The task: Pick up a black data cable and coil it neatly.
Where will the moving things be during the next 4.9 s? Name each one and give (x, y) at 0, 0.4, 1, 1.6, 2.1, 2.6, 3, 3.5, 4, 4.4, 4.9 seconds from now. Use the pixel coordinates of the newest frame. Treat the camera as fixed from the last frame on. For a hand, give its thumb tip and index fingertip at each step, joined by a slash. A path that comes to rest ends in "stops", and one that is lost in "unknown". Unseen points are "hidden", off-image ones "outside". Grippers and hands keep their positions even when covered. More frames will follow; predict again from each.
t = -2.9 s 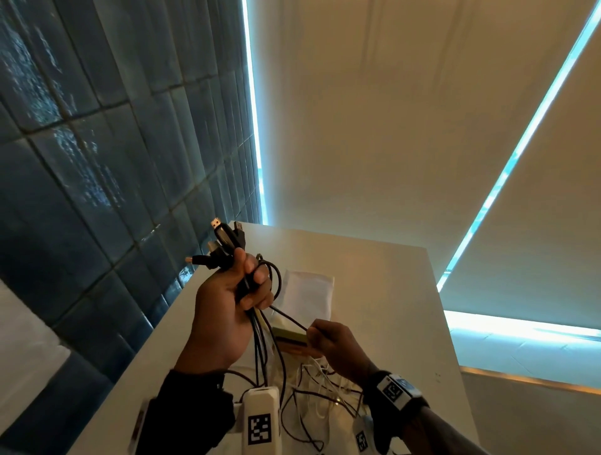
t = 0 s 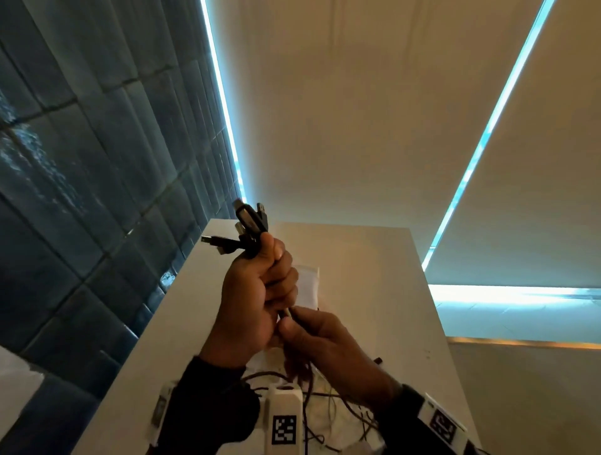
bundle of data cables: (258, 258) (260, 300) (263, 297) (224, 301) (237, 299) (256, 300) (260, 292) (246, 285) (253, 286) (245, 282) (233, 286)
thin black data cable: hidden (359, 400) (359, 400) (359, 400) (349, 379) (322, 331) (281, 284) (286, 282) (263, 298) (271, 325) (270, 327)
left hand: (268, 235)/(278, 258) (250, 245)/(258, 264) (260, 250)/(268, 272) (223, 258)/(233, 282) (237, 261)/(247, 282) (269, 269)/(273, 289) (278, 273)/(282, 292) (258, 258)/(276, 263) (263, 257)/(282, 262) (256, 252)/(268, 264) (244, 259)/(258, 272)

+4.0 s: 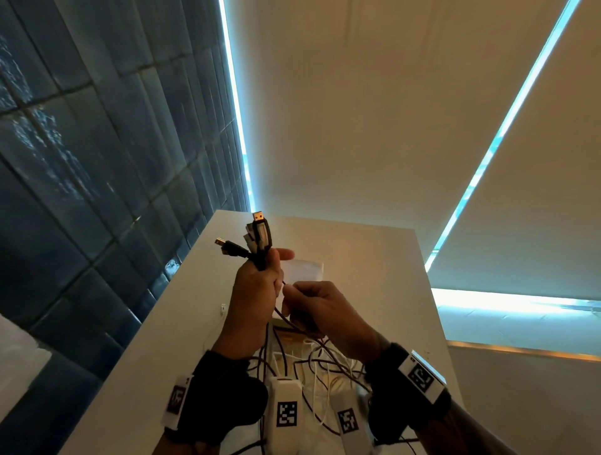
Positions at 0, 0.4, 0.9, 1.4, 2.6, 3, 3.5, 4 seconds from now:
bundle of data cables: (261, 277) (254, 272) (242, 275) (245, 282) (222, 280) (240, 278) (235, 278) (215, 271)
thin black data cable: (285, 284) (290, 311) (286, 314) (267, 298) (250, 298) (262, 292) (273, 302) (249, 304)
left hand: (272, 248)/(291, 255) (266, 243)/(277, 256) (254, 250)/(267, 263) (248, 252)/(262, 260) (231, 248)/(241, 260) (236, 246)/(248, 253) (237, 233)/(246, 248) (225, 230)/(231, 241)
right hand: (289, 286)/(284, 308) (298, 306)/(296, 325) (304, 303)/(301, 317) (282, 294)/(279, 315) (301, 290)/(299, 299) (282, 289)/(281, 302) (308, 322)/(308, 336) (321, 326)/(318, 342)

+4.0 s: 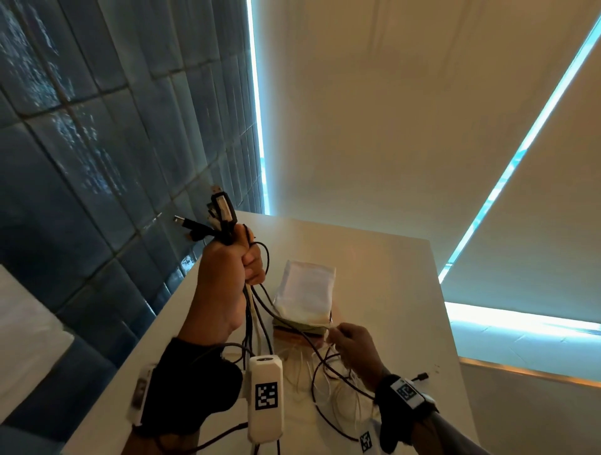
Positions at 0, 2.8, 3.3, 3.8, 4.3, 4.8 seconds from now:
bundle of data cables: (235, 267) (300, 261) (271, 266) (244, 270) (220, 274) (236, 281)
thin black data cable: (270, 298) (314, 234) (285, 236) (260, 237) (237, 238) (248, 248)
black data cable: (316, 389) (316, 389) (316, 389) (316, 389) (333, 345) (339, 330)
left hand: (245, 229)/(251, 240) (309, 244)/(319, 263) unknown
right hand: (331, 330)/(328, 345) (314, 289)/(319, 322) unknown

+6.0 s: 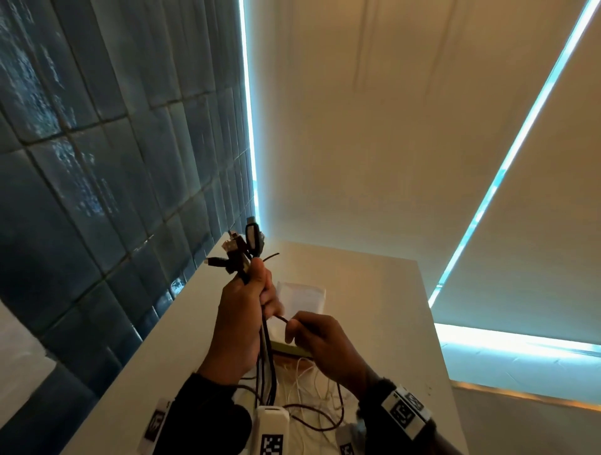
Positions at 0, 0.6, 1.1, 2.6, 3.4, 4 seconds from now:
bundle of data cables: (254, 291) (241, 292) (270, 298) (280, 298) (245, 290) (254, 299)
black data cable: (315, 375) (320, 361) (299, 313) (308, 306) (293, 324) (318, 320)
left hand: (258, 259)/(267, 286) (246, 258)/(259, 283) (269, 261)/(280, 285) (278, 261)/(290, 284) (242, 252)/(252, 279) (259, 271)/(267, 296)
right hand: (290, 320)/(290, 341) (317, 329)/(313, 343) (301, 318)/(301, 328) (312, 305)/(308, 318) (314, 338)/(302, 342) (330, 319)/(327, 333)

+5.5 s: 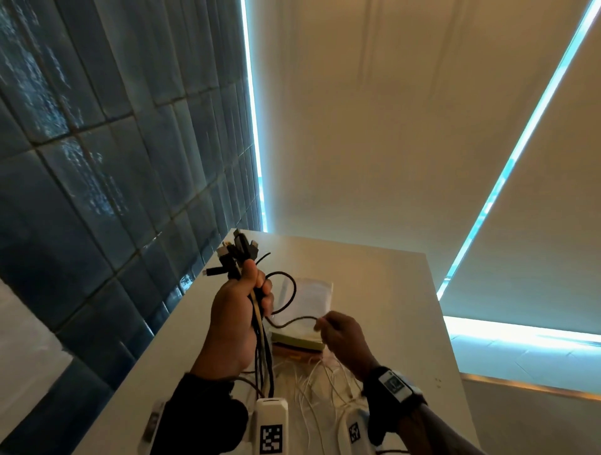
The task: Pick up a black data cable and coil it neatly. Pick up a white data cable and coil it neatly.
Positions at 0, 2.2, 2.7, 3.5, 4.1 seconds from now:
bundle of data cables: (252, 296) (244, 257) (208, 277) (160, 294) (151, 300)
black data cable: (286, 305) (270, 299) (262, 312) hidden hidden
white data cable: (315, 394) (315, 394) (315, 394) (228, 343) (208, 315)
left hand: (249, 261)/(258, 285) (240, 204)/(253, 232) (185, 210)/(187, 234) (171, 262)/(166, 288) (160, 282)/(161, 296)
right hand: (318, 320)/(315, 333) (260, 321)/(258, 330) unknown

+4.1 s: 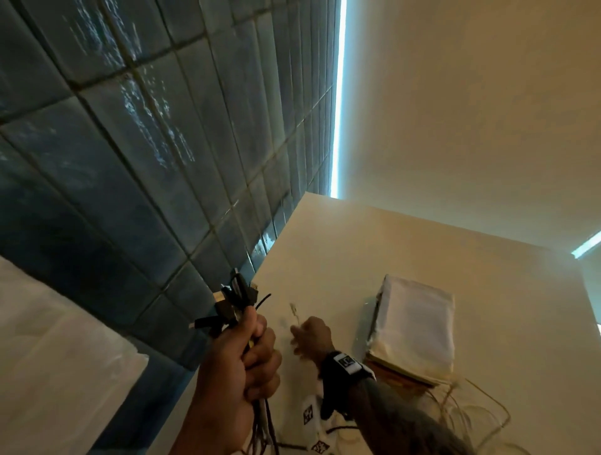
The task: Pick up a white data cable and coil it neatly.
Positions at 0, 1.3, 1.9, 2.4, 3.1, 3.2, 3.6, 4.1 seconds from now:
bundle of data cables: (242, 338) (518, 413) (433, 418) (460, 420) (466, 426) (461, 426) (412, 380) (463, 393)
left hand: (252, 306)/(257, 336) (559, 356)/(539, 429) (453, 347)/(473, 424) (468, 342)/(511, 373) (470, 330)/(487, 398) (460, 325)/(484, 397) (421, 309)/(443, 370) (454, 305)/(482, 364)
right hand: (292, 327)/(295, 337) (495, 421)/outside (449, 399)/(450, 422) (555, 426)/outside (476, 397)/(474, 419) (471, 393)/(472, 417) (512, 354)/(503, 369) (517, 439)/outside

